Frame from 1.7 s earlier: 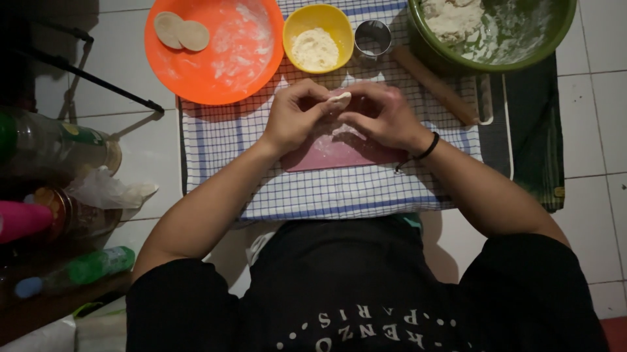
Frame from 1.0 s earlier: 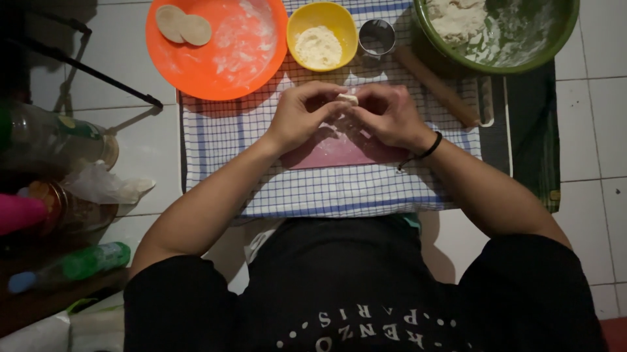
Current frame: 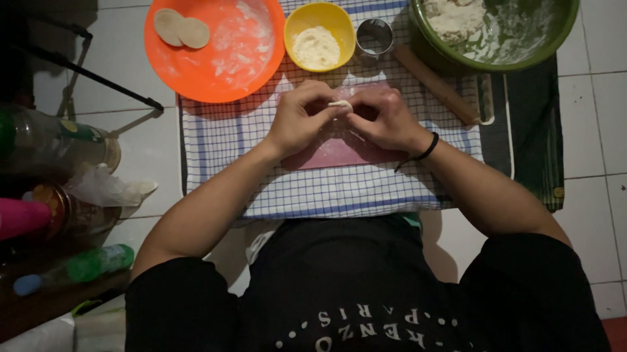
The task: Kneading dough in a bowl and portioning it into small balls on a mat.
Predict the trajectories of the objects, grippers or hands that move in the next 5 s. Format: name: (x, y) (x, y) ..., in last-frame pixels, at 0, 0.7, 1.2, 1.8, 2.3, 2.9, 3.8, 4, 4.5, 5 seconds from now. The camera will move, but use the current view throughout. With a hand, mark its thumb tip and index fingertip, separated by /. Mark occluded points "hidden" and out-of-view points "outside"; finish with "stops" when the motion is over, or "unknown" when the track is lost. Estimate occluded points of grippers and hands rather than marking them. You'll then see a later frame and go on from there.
left hand: (347, 113)/(343, 103) (344, 104)/(340, 99) (344, 107)/(340, 84) (348, 119)/(342, 99) (347, 108)/(342, 96) (334, 93)/(336, 96) (341, 104)/(337, 87) (343, 110)/(339, 89) (343, 104)/(340, 88) (343, 98)/(339, 94)
right hand: (341, 116)/(340, 112) (345, 114)/(345, 108) (352, 100)/(350, 97) (349, 101)/(349, 95) (345, 108)/(344, 93) (345, 105)/(344, 91) (341, 120)/(341, 78) (345, 113)/(340, 84) (347, 101)/(346, 85) (345, 102)/(343, 88)

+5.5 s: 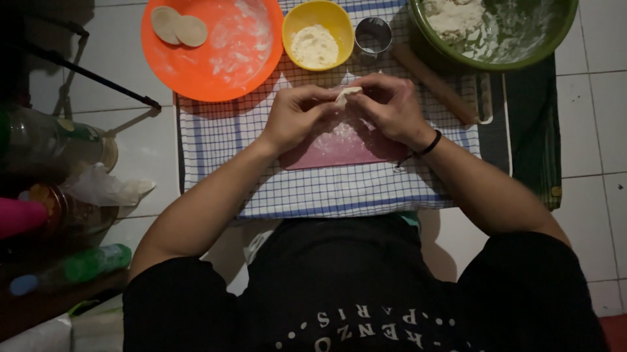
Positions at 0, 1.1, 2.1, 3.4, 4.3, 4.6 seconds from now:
small flattened piece of dough: (347, 94) (335, 97) (343, 94) (342, 104) (334, 90) (336, 97)
left hand: (344, 107)/(343, 93) (346, 109)/(342, 90) (343, 102)/(346, 94) (344, 111)/(340, 93) (333, 86)/(333, 79) (332, 91)/(337, 84)
right hand: (350, 98)/(349, 89) (349, 102)/(341, 95) (345, 104)/(344, 88) (340, 109)/(342, 103) (356, 90)/(357, 95) (389, 64)/(356, 75)

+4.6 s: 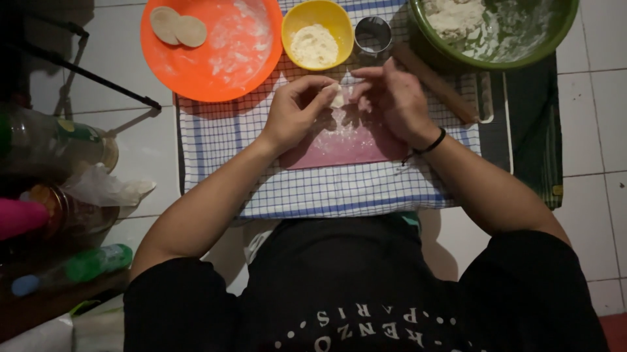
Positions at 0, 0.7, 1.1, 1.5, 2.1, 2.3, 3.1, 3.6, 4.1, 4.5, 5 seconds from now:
small flattened piece of dough: (336, 98) (345, 108) (342, 112) (344, 115) (344, 112) (344, 111) (334, 104) (348, 95) stops
left hand: (332, 92)/(336, 84) (342, 107)/(346, 101) (336, 113)/(343, 107) (342, 110)/(344, 107) (342, 109)/(346, 105) (340, 109)/(346, 103) (333, 98)/(335, 90) (342, 106)/(339, 84) (317, 63)/(308, 48) (305, 52)/(300, 51) (309, 46)/(313, 38)
right hand: (389, 64)/(356, 76) (364, 90)/(358, 85) (341, 68)/(326, 47) (327, 62)/(324, 46) (327, 53)/(322, 47) (326, 51)/(311, 30) (352, 102)/(347, 98) stops

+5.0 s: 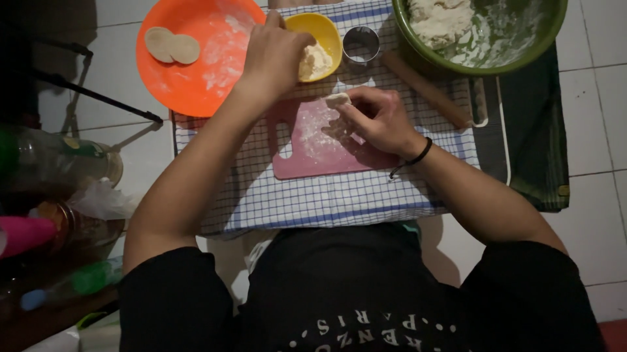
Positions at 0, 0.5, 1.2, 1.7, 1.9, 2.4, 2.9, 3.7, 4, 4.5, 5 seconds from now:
small flattened piece of dough: (337, 100) (336, 100) (337, 101) (331, 111) (333, 109) (336, 114) (333, 107) (335, 110) stops
left hand: (300, 54)/(304, 45) (313, 48)/(301, 47) (318, 58)/(304, 60) (333, 115)/(330, 109) (332, 108)/(330, 105) (337, 119)/(332, 113) (334, 109)/(330, 105) (339, 116)/(333, 105) (337, 115)/(334, 107) (337, 119)/(333, 108) (337, 117)/(329, 113)
right hand: (341, 111)/(335, 105) (341, 111)/(335, 105) (341, 112)/(336, 105) (335, 119)/(333, 109) (332, 118)/(331, 105) (334, 119)/(337, 116) (333, 117)/(335, 115) (331, 124)/(340, 128) (334, 126)/(348, 132) (332, 124)/(340, 132) (337, 122)/(343, 128)

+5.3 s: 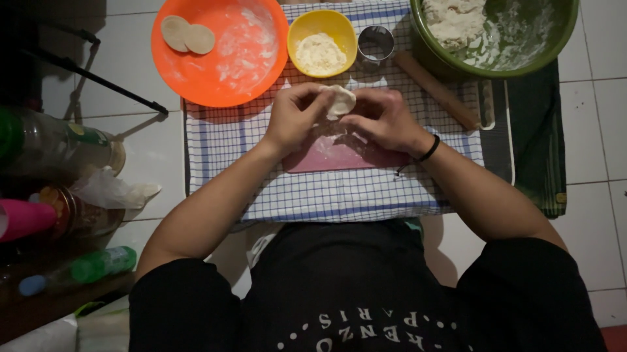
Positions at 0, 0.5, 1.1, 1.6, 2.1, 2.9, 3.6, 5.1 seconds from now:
left hand: (335, 93)/(333, 95) (345, 102)/(342, 92) (337, 97)/(330, 95) (345, 108)/(336, 85) (336, 100)/(343, 100) (340, 107)/(339, 100) (342, 105)/(337, 98) (349, 117)/(339, 98)
right hand: (339, 125)/(342, 108) (343, 115)/(345, 99) (336, 124)/(342, 91) (336, 125)/(340, 91) (338, 124)/(341, 91) (347, 106)/(344, 101) (343, 109)/(341, 96) (338, 120)/(338, 95)

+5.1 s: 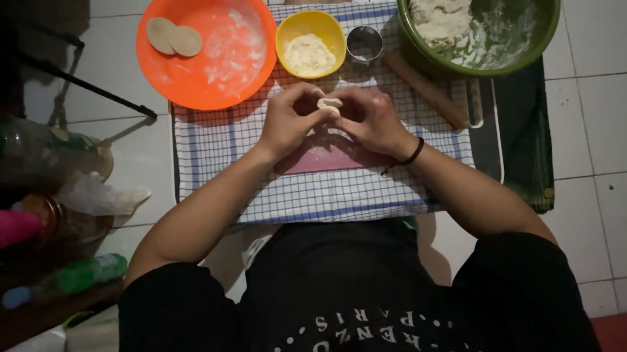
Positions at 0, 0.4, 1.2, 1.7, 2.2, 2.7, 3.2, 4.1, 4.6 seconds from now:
left hand: (341, 115)/(331, 96) (332, 107)/(331, 91) (333, 108)/(329, 105) (330, 99)/(330, 97) (336, 111)/(332, 106) (333, 101)/(329, 95) (336, 108)/(333, 104) (337, 112)/(332, 106) (329, 100)/(329, 92)
right hand: (330, 118)/(329, 93) (330, 109)/(330, 92) (335, 109)/(335, 111) (331, 114)/(333, 98) (337, 118)/(336, 110) (331, 116)/(332, 108) (335, 111)/(334, 112) stops

